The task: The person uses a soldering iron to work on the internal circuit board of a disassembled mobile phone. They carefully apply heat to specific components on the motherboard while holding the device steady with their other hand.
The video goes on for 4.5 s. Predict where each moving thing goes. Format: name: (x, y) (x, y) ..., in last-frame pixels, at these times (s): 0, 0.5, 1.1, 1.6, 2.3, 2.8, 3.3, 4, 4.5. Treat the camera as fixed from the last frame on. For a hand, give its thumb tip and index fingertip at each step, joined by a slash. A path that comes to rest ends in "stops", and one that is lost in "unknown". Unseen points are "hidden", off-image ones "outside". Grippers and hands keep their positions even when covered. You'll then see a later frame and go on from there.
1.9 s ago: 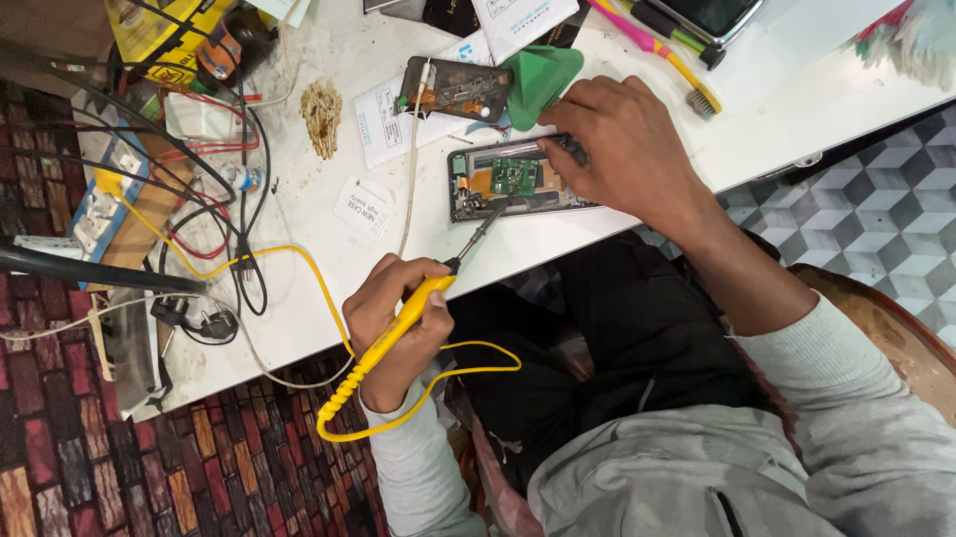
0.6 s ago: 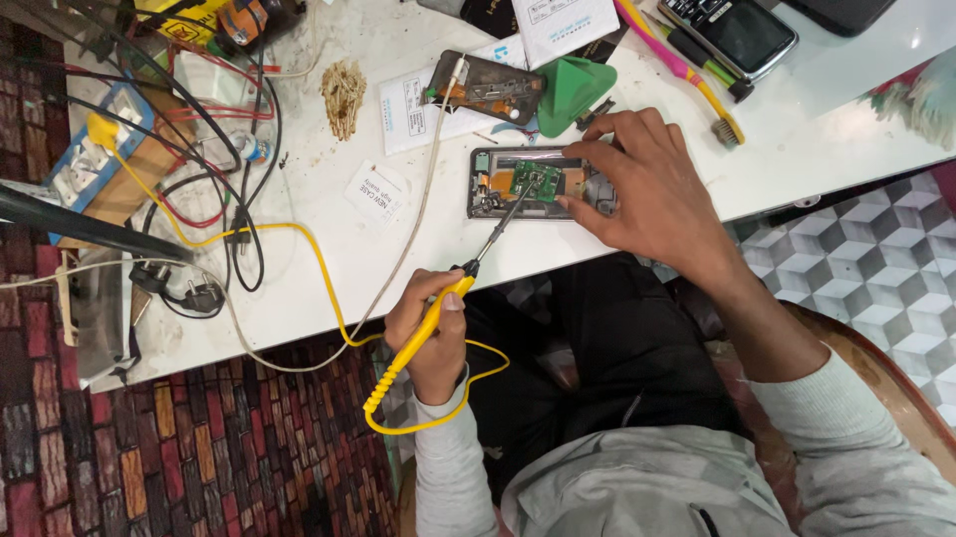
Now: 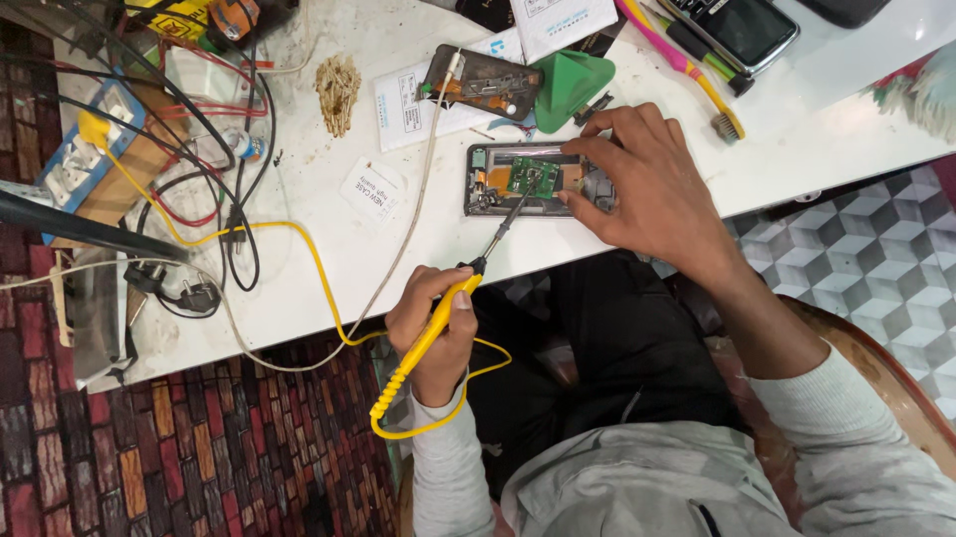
yellow soldering iron: (444, 310) (450, 313) (457, 309) (439, 301) (439, 301) (446, 307) (442, 305) (526, 317) (542, 308)
left hand: (460, 292)/(461, 268) (469, 291)/(469, 266) (483, 282)/(489, 260) (465, 276)/(467, 251) (460, 276)/(461, 254) (463, 288)/(466, 262) (461, 282)/(455, 258) (534, 298)/(505, 274) (532, 310)/(512, 276)
right hand: (568, 200)/(573, 152) (567, 202)/(572, 155) (571, 200)/(574, 154) (579, 195)/(574, 154) (583, 192)/(577, 151) (583, 191)/(576, 150) (587, 188)/(578, 148) (582, 330)/(553, 282) (570, 359)/(555, 341)

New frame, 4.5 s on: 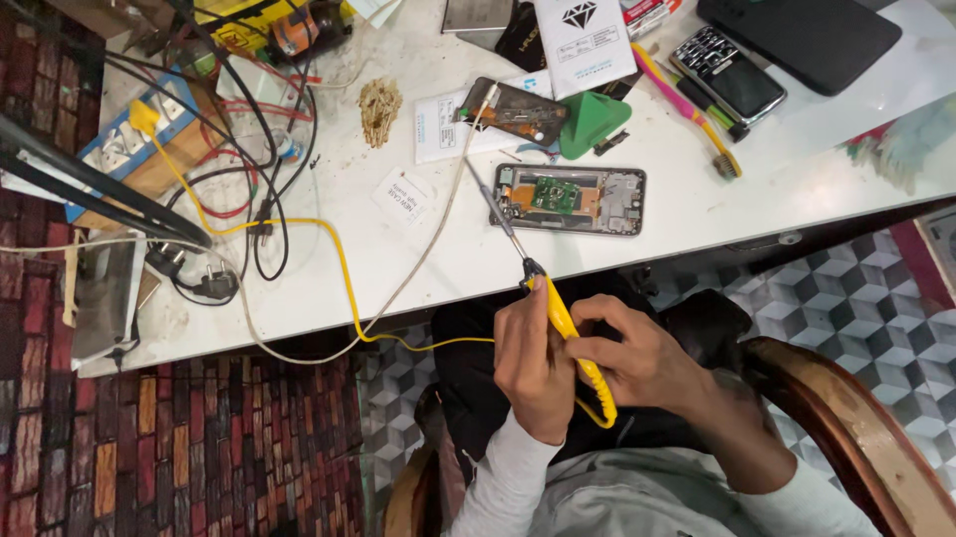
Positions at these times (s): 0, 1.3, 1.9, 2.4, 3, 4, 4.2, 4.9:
yellow soldering iron: (559, 313) (668, 274) (690, 242) (705, 234) (658, 297) (698, 261) stops
left hand: (550, 314)/(538, 277) (493, 266)/(473, 248) (541, 248)/(498, 149) (541, 253)/(483, 171) (450, 229)/(425, 198) (439, 228)/(411, 202) (439, 228)/(412, 202) (522, 253)/(465, 176)
right hand: (578, 368)/(568, 347) (666, 279)/(666, 240) (682, 240)/(682, 206) (687, 233)/(690, 198) (635, 292)/(640, 258) (667, 256)/(661, 227) (663, 252)/(657, 224) (656, 252)/(651, 226)

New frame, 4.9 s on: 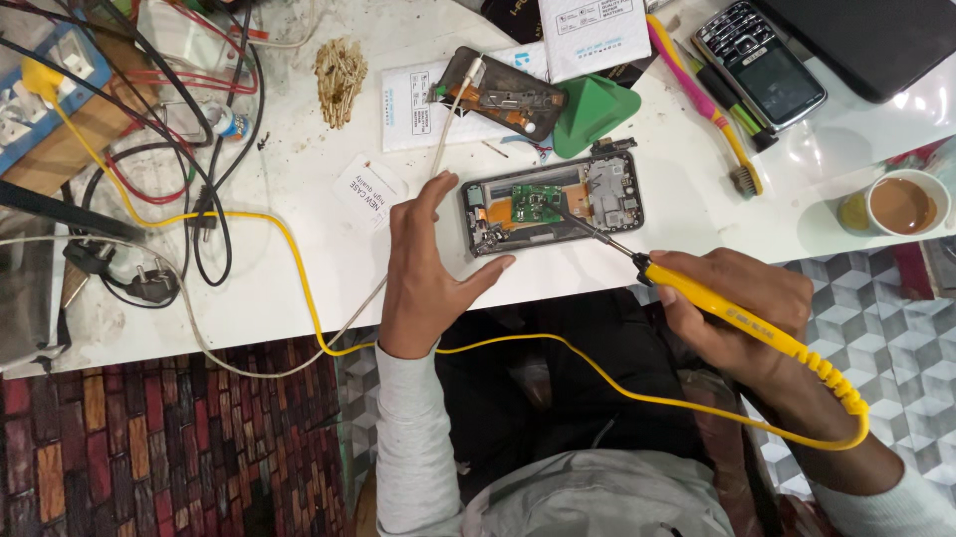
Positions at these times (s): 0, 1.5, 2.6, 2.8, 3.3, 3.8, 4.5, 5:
yellow soldering iron: (702, 295) (701, 294) (718, 293) (715, 297) (701, 290) (689, 294) (689, 292) (674, 295)
left hand: (510, 262)/(446, 175) (517, 263)/(454, 173) (519, 253)/(465, 162) (520, 254)/(464, 166) (517, 253)/(460, 164) (517, 255)/(455, 164) stops
right hand: (662, 278)/(659, 250) (666, 282)/(662, 252) (684, 285)/(677, 252) (676, 285)/(671, 255) (671, 283)/(670, 251) (655, 289)/(652, 252) (655, 286)/(653, 251) (643, 290)/(643, 256)

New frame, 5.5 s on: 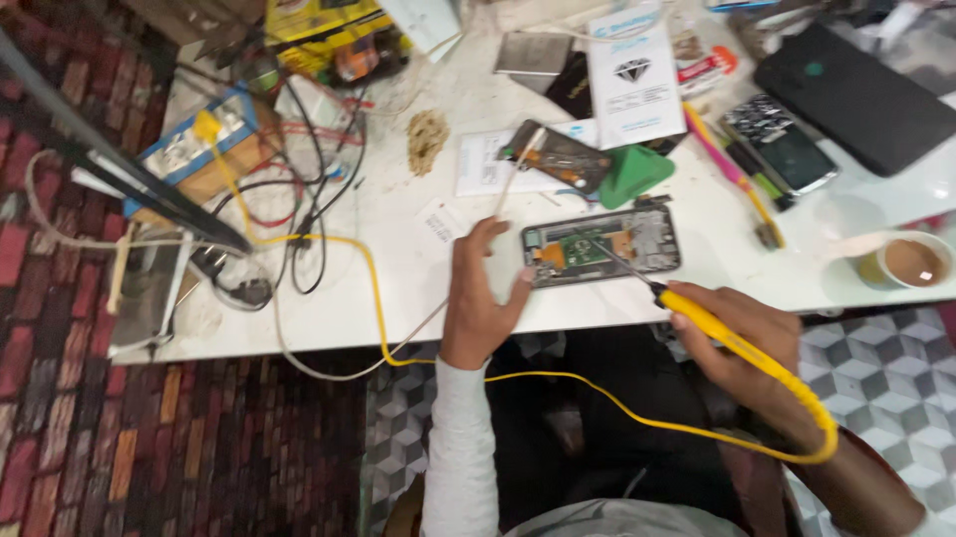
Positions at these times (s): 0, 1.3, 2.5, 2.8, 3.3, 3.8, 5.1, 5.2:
yellow soldering iron: (707, 325) (723, 363) (703, 325) (691, 311) (689, 310) stops
paper cup of tea: (905, 264) (922, 263) (770, 293) (598, 407) (554, 524) hidden hidden hidden
left hand: (526, 271)/(489, 218) (904, 310)/outside (769, 349)/(783, 250) (599, 449)/(602, 358) (555, 524)/(561, 482) outside/(532, 506) outside/(517, 506) outside/(524, 507)
right hand: (672, 315)/(673, 284) (653, 328)/(656, 305) (658, 310)/(663, 290) (660, 305)/(659, 279) (655, 300)/(653, 276) (648, 299)/(650, 275) (646, 291)/(650, 272) (646, 290)/(650, 272)

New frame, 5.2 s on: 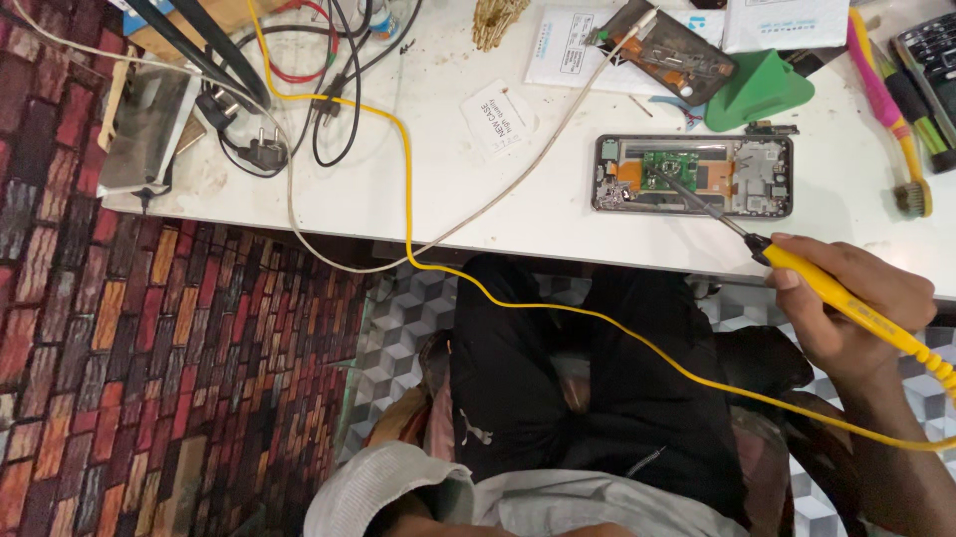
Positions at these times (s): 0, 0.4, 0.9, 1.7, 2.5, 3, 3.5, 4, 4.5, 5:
yellow soldering iron: (825, 285) (825, 283) (817, 276) (833, 290) (874, 288) (879, 283) stops
paper cup of tea: hidden hidden (377, 233) (377, 204) stops
left hand: outside/(637, 479) outside/(637, 460) (402, 265)/(363, 204) (405, 257)/(350, 219) (589, 175)/(596, 149) (587, 170)/(593, 153) (588, 169)/(594, 154) (590, 169)/(596, 153) (593, 170)/(600, 151) (597, 173)/(604, 157)
right hand: (776, 259)/(786, 239) (786, 265)/(792, 240) (783, 268)/(784, 240) (801, 273)/(803, 245) (836, 269)/(836, 241) (843, 267)/(840, 240) stops

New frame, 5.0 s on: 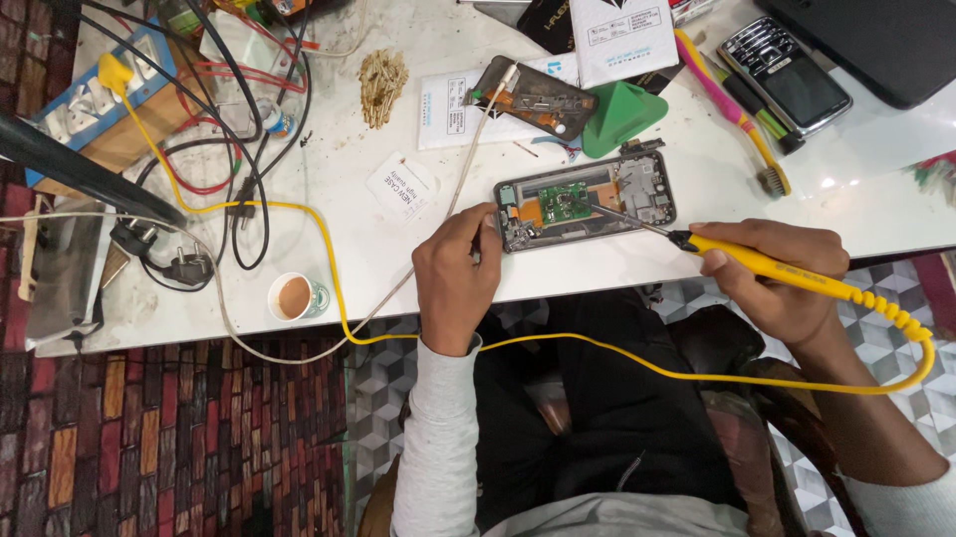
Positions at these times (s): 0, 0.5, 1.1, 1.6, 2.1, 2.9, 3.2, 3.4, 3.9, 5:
yellow soldering iron: (748, 260) (748, 260) (745, 260) (757, 220) (491, 80) (436, 76) (434, 82) (434, 84) (438, 88) (771, 238)
left hand: (486, 219)/(489, 203) (485, 218)/(488, 203) (482, 220)/(486, 203) (453, 225)/(450, 225) (442, 226)/(442, 235) (449, 219)/(445, 229) (449, 219)/(446, 230) (449, 219)/(446, 229) (450, 220)/(446, 231) (450, 208)/(455, 213)
right hand: (708, 247)/(703, 224) (708, 246)/(703, 225) (707, 248)/(702, 227) (716, 209)/(711, 187) (459, 93)/(450, 64) (408, 91)/(407, 72) (407, 97)/(404, 75) (410, 98)/(406, 76) (410, 103)/(406, 81) (732, 229)/(721, 204)

